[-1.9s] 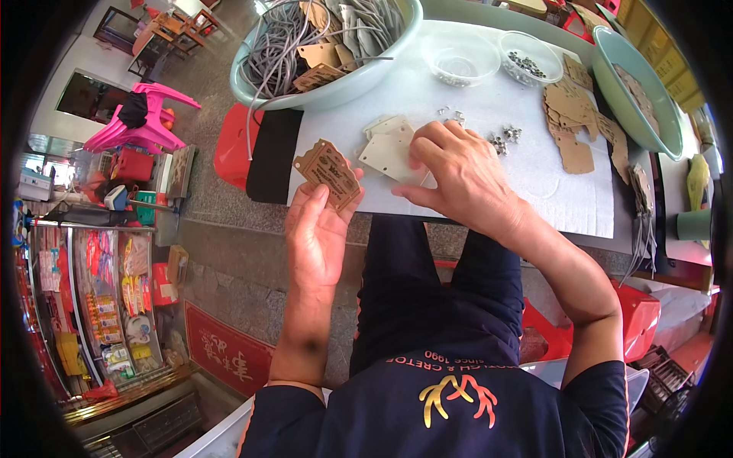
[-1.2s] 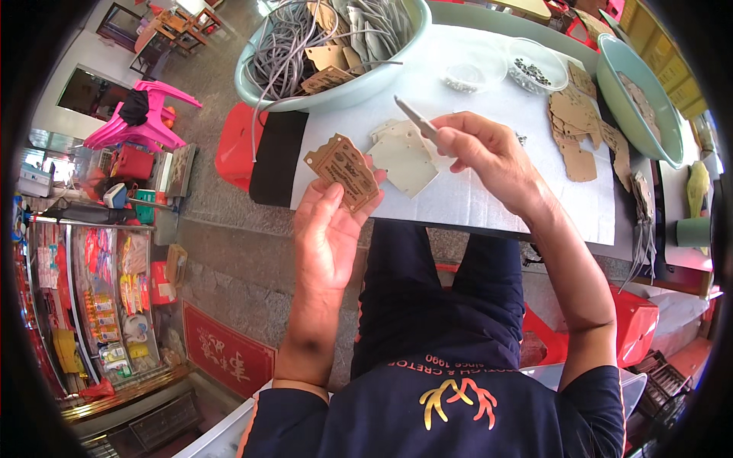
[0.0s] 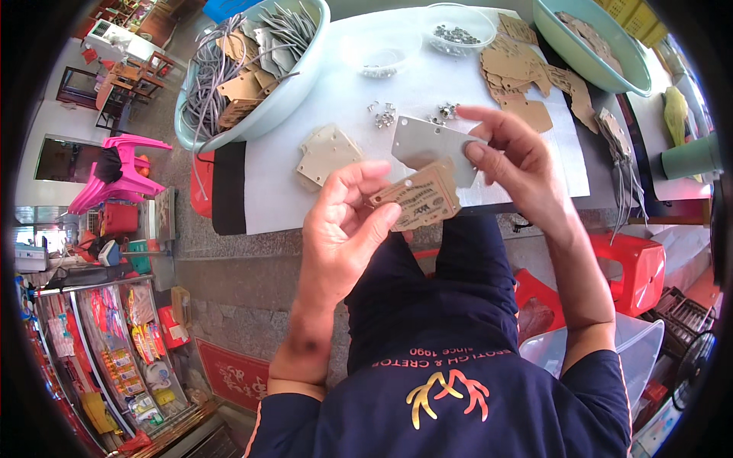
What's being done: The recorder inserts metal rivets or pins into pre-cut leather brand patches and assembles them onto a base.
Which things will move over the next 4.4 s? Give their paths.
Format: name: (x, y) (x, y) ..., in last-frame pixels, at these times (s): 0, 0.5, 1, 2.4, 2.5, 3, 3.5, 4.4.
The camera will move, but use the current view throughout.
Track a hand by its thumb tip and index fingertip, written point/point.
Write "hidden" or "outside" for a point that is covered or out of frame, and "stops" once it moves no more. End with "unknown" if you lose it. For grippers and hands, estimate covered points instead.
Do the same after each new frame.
brown printed leather patch: (419, 198) (447, 206) (433, 193) (418, 185) (418, 185) (418, 188) (441, 227) (445, 184)
grey base plate with holes: (433, 147) (431, 172) (414, 168) (397, 156) (398, 156) (400, 162) (429, 198) (406, 169)
left hand: (393, 200)/(392, 172) (412, 199)/(419, 191) (413, 190)/(386, 137) (406, 190)/(404, 142) (406, 189)/(404, 144) (401, 189)/(414, 153) (441, 209)/(430, 150) (420, 185)/(435, 177)
right hand: (473, 149)/(460, 123) (473, 162)/(462, 155) (462, 187)/(456, 159) (453, 193)/(458, 181) (452, 194)/(456, 184) (450, 201)/(454, 191) (461, 200)/(460, 177) (480, 179)/(473, 149)

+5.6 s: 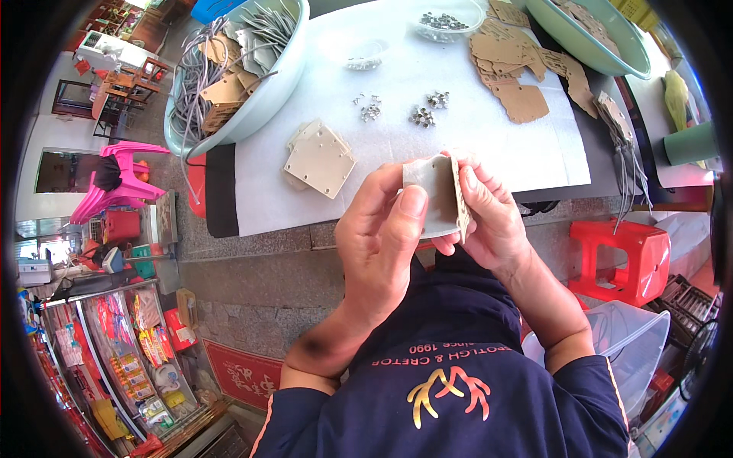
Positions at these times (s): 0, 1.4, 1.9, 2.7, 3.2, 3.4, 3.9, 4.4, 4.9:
brown printed leather patch: (458, 197) (446, 182) (450, 187) (445, 177) (447, 177) (446, 181) (451, 185) (402, 201) (375, 202)
grey base plate with holes: (432, 195) (411, 164) (420, 174) (409, 161) (404, 169) (406, 167) (415, 171) (365, 188) (338, 190)
left hand: (406, 190)/(432, 170) (399, 172)/(425, 163) (400, 174)/(438, 169) (397, 175)/(424, 166) (425, 175)/(424, 156) (430, 179)/(429, 160) (427, 181)/(434, 163) (384, 197)/(391, 180) (352, 198)/(361, 181)
right hand: (472, 173)/(439, 159) (478, 180)/(470, 155) (481, 180)/(474, 154) (467, 177)/(462, 147) (464, 178)/(462, 145) (478, 165)/(453, 154) (476, 175)/(459, 167) (424, 193)/(415, 183) (400, 82)/(402, 77)

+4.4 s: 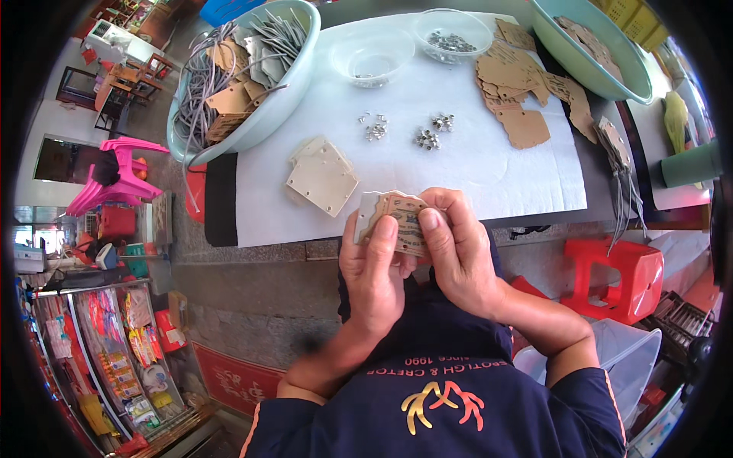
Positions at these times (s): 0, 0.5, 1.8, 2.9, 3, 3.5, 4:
brown printed leather patch: (403, 223) (376, 223) (398, 223) (437, 227) (440, 228) (446, 236) (441, 234)
grey base plate with holes: (368, 210) (341, 209) (359, 204) (409, 199) stops
small silver rivet pin: hidden hidden (389, 160) (436, 189) (436, 187) hidden hidden
left hand: (386, 219)/(393, 202) (354, 217)/(364, 201) (372, 215)/(380, 198) (427, 214)/(425, 204) stops
right hand: (425, 217)/(417, 206) (406, 103)/(409, 98) (388, 152)/(395, 160) (448, 190)/(445, 197) (451, 185)/(448, 197) (451, 196)/(455, 210) (446, 196)/(446, 211)

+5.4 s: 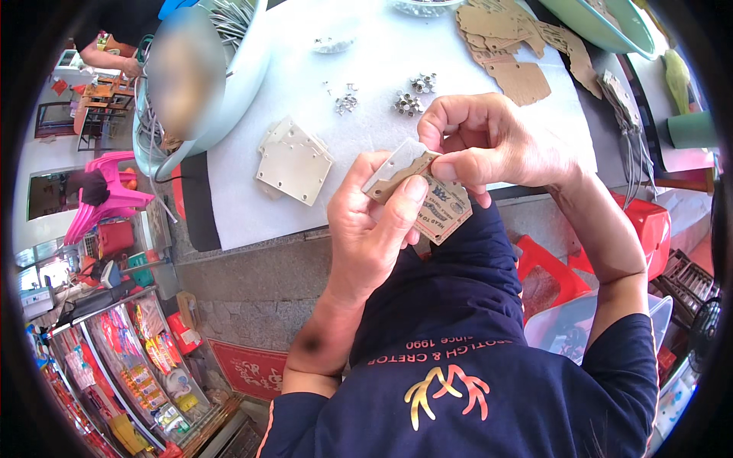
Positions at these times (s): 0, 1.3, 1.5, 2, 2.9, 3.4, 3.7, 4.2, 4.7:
brown printed leather patch: (432, 198) (425, 189) (428, 188) (424, 190) (408, 195) (366, 189) (373, 196) (390, 200) (393, 200)
grey base plate with holes: (395, 164) (385, 154) (387, 151) (378, 154) (363, 177) (322, 170) (331, 173) (353, 178) (349, 178)
small silver rivet pin: hidden (417, 142) (417, 142) (416, 151) (389, 166) hidden hidden hidden hidden
left hand: (417, 181)/(413, 166) (403, 168)/(400, 139) (390, 161)/(413, 137) (397, 166)/(406, 146) (378, 180)/(391, 152) (330, 176)/(333, 139) (341, 179)/(350, 143) (369, 183)/(376, 156) (366, 181)/(376, 151)
right hand: (439, 170)/(431, 160) (429, 147)/(420, 144) (431, 146)/(424, 138) (453, 184)/(446, 177) (435, 194)/(432, 184) (458, 100)/(462, 91) (446, 89)/(445, 80) (431, 110)/(440, 100) (469, 110)/(472, 103)

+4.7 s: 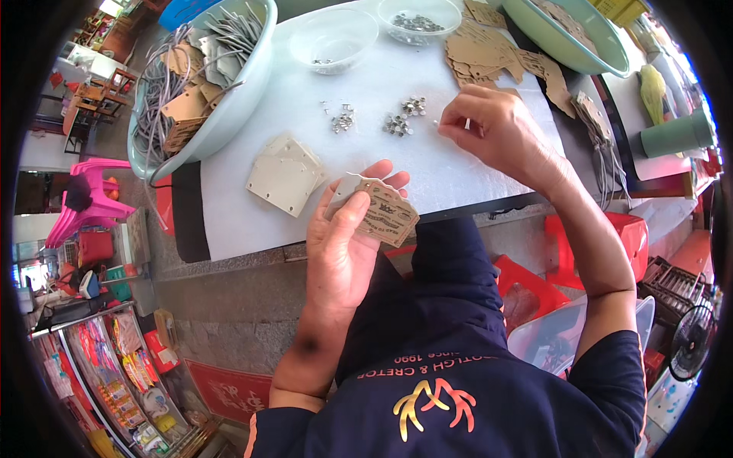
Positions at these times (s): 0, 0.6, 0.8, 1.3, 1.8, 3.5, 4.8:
brown printed leather patch: (384, 212) (383, 212) (384, 212) (390, 209) (406, 204) (415, 201) (419, 209)
grey base plate with holes: (344, 191) (346, 189) (345, 191) (356, 189) (372, 190) (385, 193) (400, 208)
round silver rivet cap: (435, 123) (435, 123) (430, 131) (417, 155) (403, 181) (414, 182) (430, 194)
left hand: (360, 194)/(368, 167) (360, 194)/(368, 169) (361, 195)/(369, 171) (376, 189)/(380, 166) (393, 188)/(390, 163) (404, 193)/(401, 164) (420, 210)/(408, 199)
right hand: (453, 131)/(455, 125) (450, 120)/(451, 114) (436, 126)/(440, 117) (420, 172)/(426, 169) (414, 189)/(418, 178) (421, 191)/(425, 180) (433, 203)/(437, 184)

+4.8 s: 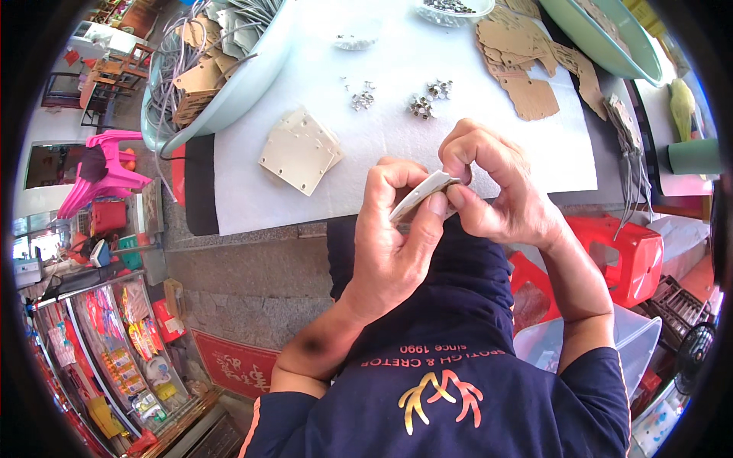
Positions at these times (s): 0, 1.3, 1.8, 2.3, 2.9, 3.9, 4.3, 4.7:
brown printed leather patch: (439, 197) (377, 190) (357, 209) (361, 211) (356, 208) (367, 189) stops
grey base plate with holes: (419, 194) (342, 162) (323, 187) (332, 191) (323, 185) (330, 164) (332, 163) (336, 162)
round silver rivet cap: (452, 182) (369, 155) (349, 181) (357, 183) (348, 177) (356, 153) (358, 151) (365, 150)
small silver rivet pin: hidden hidden hidden hidden (418, 138) hidden hidden (426, 160)
left hand: (440, 198)/(428, 185) (391, 195)/(395, 161) (365, 213)/(366, 183) (372, 216)/(375, 187) (363, 210)/(370, 182) (374, 188)/(372, 154) (377, 188)/(381, 158) (383, 189)/(382, 154)
right hand: (455, 191)/(460, 172) (426, 194)/(422, 203) (393, 97)/(396, 90) (364, 73)/(370, 74) (418, 140)/(424, 134) (444, 162)/(438, 153) (445, 151)/(442, 140) (439, 152)/(444, 144)

